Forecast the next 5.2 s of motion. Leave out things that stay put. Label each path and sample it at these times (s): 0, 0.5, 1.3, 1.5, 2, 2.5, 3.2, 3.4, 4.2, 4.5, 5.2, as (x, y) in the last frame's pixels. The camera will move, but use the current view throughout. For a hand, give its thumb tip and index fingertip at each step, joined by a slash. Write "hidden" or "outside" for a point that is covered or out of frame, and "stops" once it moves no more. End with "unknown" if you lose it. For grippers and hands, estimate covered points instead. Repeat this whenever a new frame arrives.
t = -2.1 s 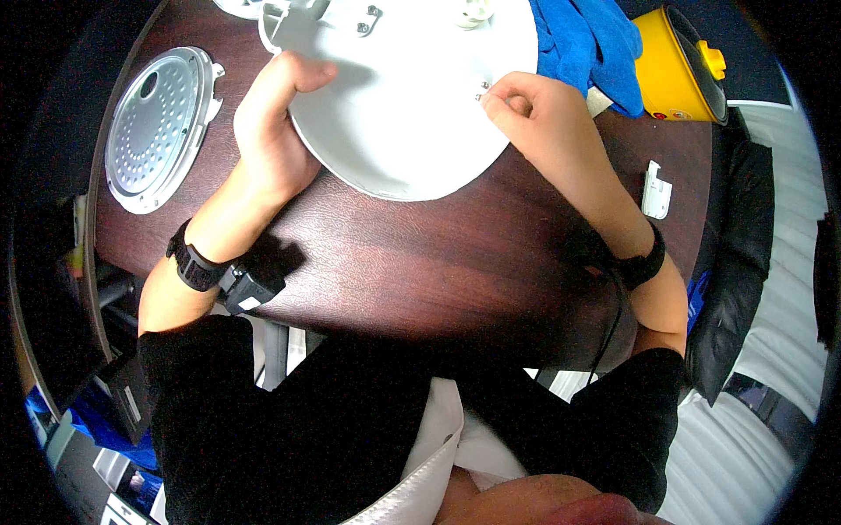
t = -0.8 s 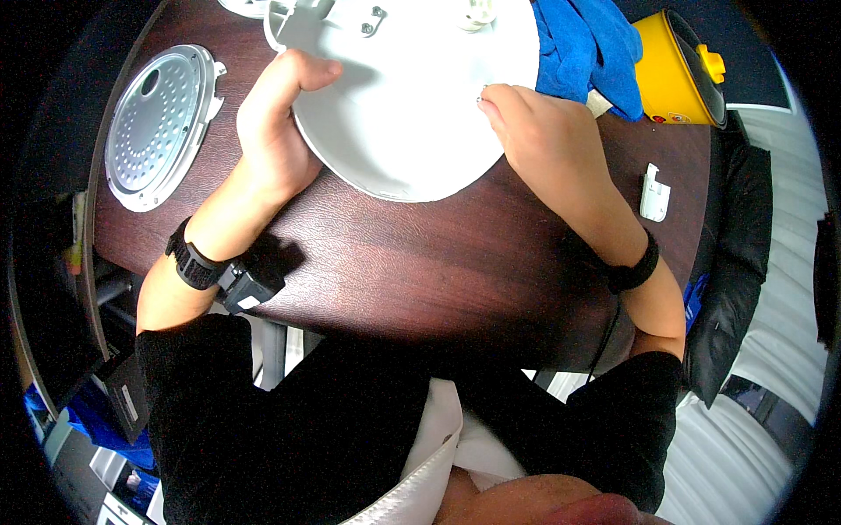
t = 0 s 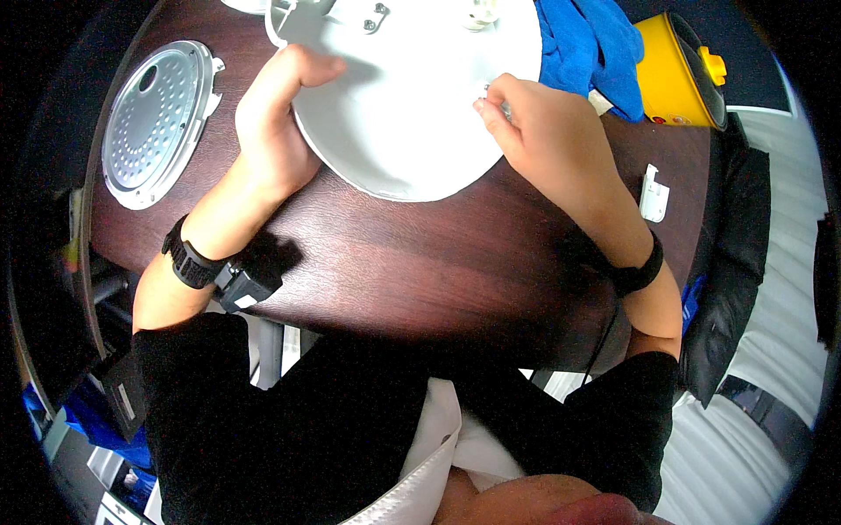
white rice cooker lid: (411, 76) (413, 76) (415, 77) (414, 76) (414, 78) (400, 43) (328, 12) (324, 12) outside outside (432, 20)
left hand: (309, 64)/(339, 65) (304, 61)/(347, 52) (314, 64)/(343, 71) (323, 75)/(341, 74) (350, 106)/(344, 84) (306, 145)/(315, 88) (230, 214)/(252, 114) (254, 196)/(266, 104) (287, 153)/(305, 76) (227, 50)/(247, 14) (305, 19)/outside
right hand: (486, 101)/(509, 110) (490, 105)/(509, 113) (484, 113)/(507, 112) (480, 105)/(490, 109) (487, 104)/(500, 106) (486, 74)/(483, 89) (492, 8)/(479, 33) (508, 23)/(520, 26) (579, 82)/(551, 100) (638, 197)/(645, 199) (552, 122)/(575, 105)

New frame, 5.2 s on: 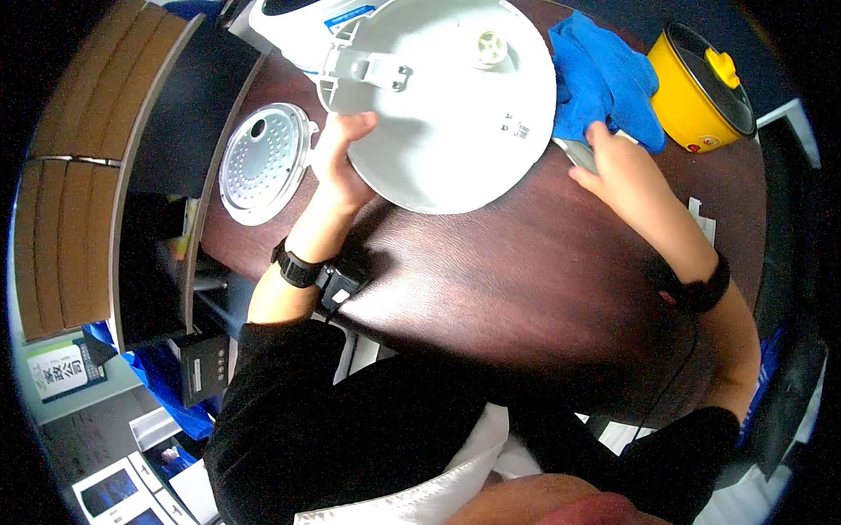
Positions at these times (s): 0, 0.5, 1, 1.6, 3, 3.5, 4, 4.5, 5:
white rice cooker lid: (444, 100) (459, 117) (458, 117) (458, 118) (459, 112) (447, 105) (447, 108) (446, 113) (451, 107)
gray and white screwdriver: (568, 148) (655, 180) (573, 156) (570, 158) (574, 166) (531, 188) (529, 196) (553, 167) (529, 208)
left hand: (358, 112)/(384, 78) (405, 158)/(414, 89) (415, 170)/(410, 77) (418, 178)/(410, 84) (411, 194)/(391, 86) (415, 188)/(392, 79) stops
right hand: (577, 166)/(597, 147) (680, 218)/(683, 197) (617, 195)/(635, 165) (613, 198)/(629, 158) (602, 196)/(620, 178) (559, 218)/(562, 239) (555, 223)/(555, 252) (570, 200)/(594, 185) (563, 214)/(549, 270)

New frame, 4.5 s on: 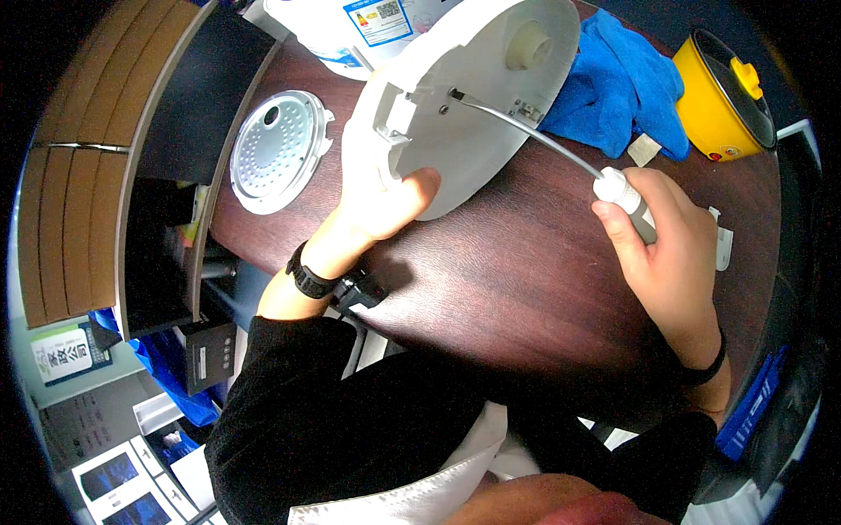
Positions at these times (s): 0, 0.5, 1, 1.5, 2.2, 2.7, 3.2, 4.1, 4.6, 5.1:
white rice cooker lid: (476, 102) (482, 96) (476, 109) (475, 106) (471, 108) (485, 119) (466, 109) (465, 112) (470, 112) (473, 109)
gray and white screwdriver: (589, 168) (561, 209) (572, 182) (581, 172) (552, 190) (615, 151) (582, 198) (574, 199) (576, 207) (575, 213)
left hand: (436, 178)/(415, 67) (438, 178)/(420, 69) (439, 187)/(419, 75) (438, 179)/(412, 69) (419, 176)/(414, 100) (431, 187)/(429, 110) (394, 171)/(408, 119) (411, 190)/(414, 137) (398, 191)/(391, 132) (426, 210)/(424, 136)
right hand: (601, 204)/(625, 190) (593, 218)/(574, 274) (589, 215)/(598, 223) (593, 212)/(614, 202) (579, 222)/(579, 252) (627, 190)/(638, 172) (606, 231)/(609, 232) (588, 236)/(600, 232) (590, 243)/(602, 239) (586, 250)/(597, 246)

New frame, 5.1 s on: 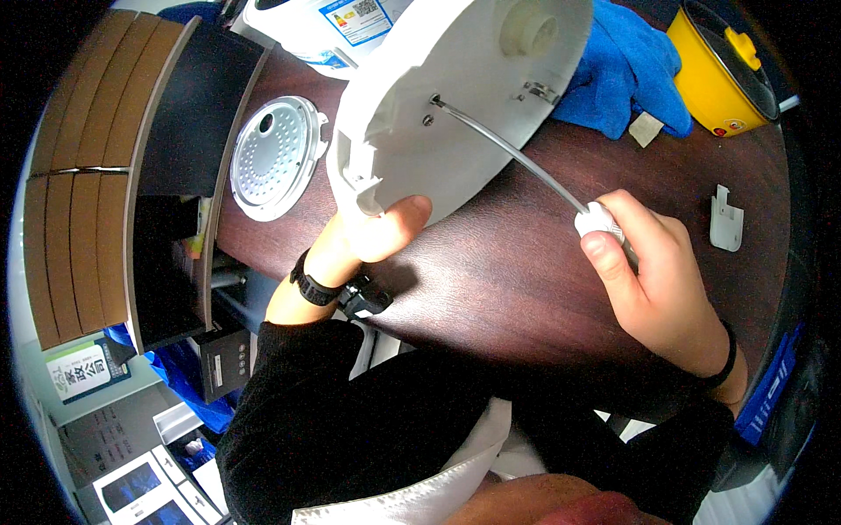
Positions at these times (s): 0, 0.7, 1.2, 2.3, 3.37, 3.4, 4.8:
white rice cooker lid: (456, 100) (450, 100) (462, 93) (448, 99) (441, 107) (439, 107) (451, 92)
gray and white screwdriver: (572, 198) (589, 167) (593, 173) (585, 176) (562, 193) (556, 197) (558, 168)
left hand: (417, 207)/(410, 132) (407, 189)/(397, 113) (415, 180)/(401, 101) (409, 175)/(398, 100) (414, 202)/(411, 144) (414, 200)/(410, 144) (395, 151)/(401, 75)
right hand: (585, 237)/(598, 232) (601, 207)/(623, 172) (606, 211)/(618, 181) (606, 208)/(620, 190) (579, 226)/(589, 225) (576, 225)/(582, 236) (590, 182)/(583, 226)

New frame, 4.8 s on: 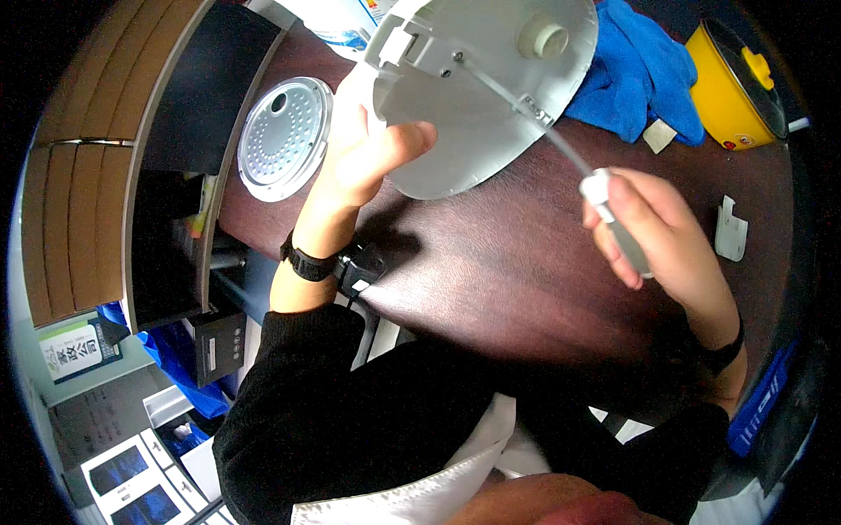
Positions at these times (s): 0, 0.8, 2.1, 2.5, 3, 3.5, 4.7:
white rice cooker lid: (480, 81) (536, 113) (503, 73) (506, 73) (509, 74) (507, 72) (483, 72)
gray and white screwdriver: (578, 164) (710, 85) (636, 146) (602, 157) (607, 164) (606, 165) (584, 146)
left hand: (421, 133)/(430, 60) (456, 183)/(477, 73) (417, 127)/(427, 83) (419, 139)/(420, 71) (418, 147)/(427, 76) (416, 148)/(424, 75) (409, 141)/(401, 61)
right hand: (609, 179)/(599, 222) (666, 98)/(670, 82) (640, 190)/(654, 164) (600, 197)/(619, 171) (604, 205)/(624, 179) (602, 207)/(622, 178) (590, 185)/(598, 177)

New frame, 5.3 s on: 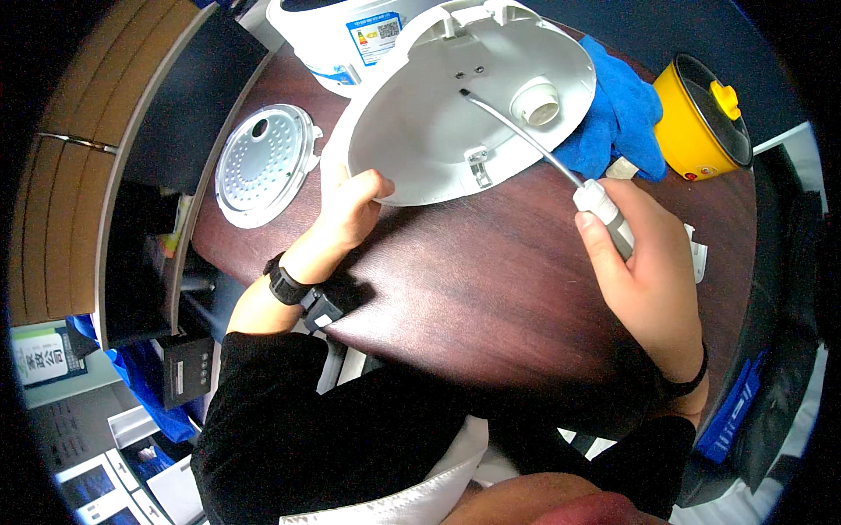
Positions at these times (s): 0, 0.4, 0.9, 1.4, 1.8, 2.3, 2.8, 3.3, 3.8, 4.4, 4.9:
white rice cooker lid: (467, 105) (464, 109) (463, 109) (463, 109) (462, 109) (447, 106) (445, 106) (447, 114) (441, 112) (445, 112) (434, 117)
gray and white screwdriver: (573, 177) (569, 177) (579, 177) (577, 179) (580, 187) (539, 189) (551, 168) (542, 182) (520, 192) (561, 165) (567, 166)
left hand: (387, 174)/(386, 92) (381, 169)/(378, 100) (382, 176)/(371, 101) (384, 178)/(378, 106) (377, 187)/(371, 114) (366, 183)/(360, 109) (370, 171)/(368, 103) (362, 192)/(354, 166) (370, 195)/(357, 156) (362, 180)/(362, 98) (354, 195)/(352, 105)
right hand: (590, 216)/(600, 198) (584, 220)/(594, 199) (592, 216)/(604, 198) (592, 221)/(603, 202) (590, 229)/(603, 208) (554, 225)/(531, 235) (557, 202)/(569, 206) (544, 212)/(560, 227) (534, 208)/(518, 250) (558, 194)/(585, 196) (565, 197)/(590, 197)

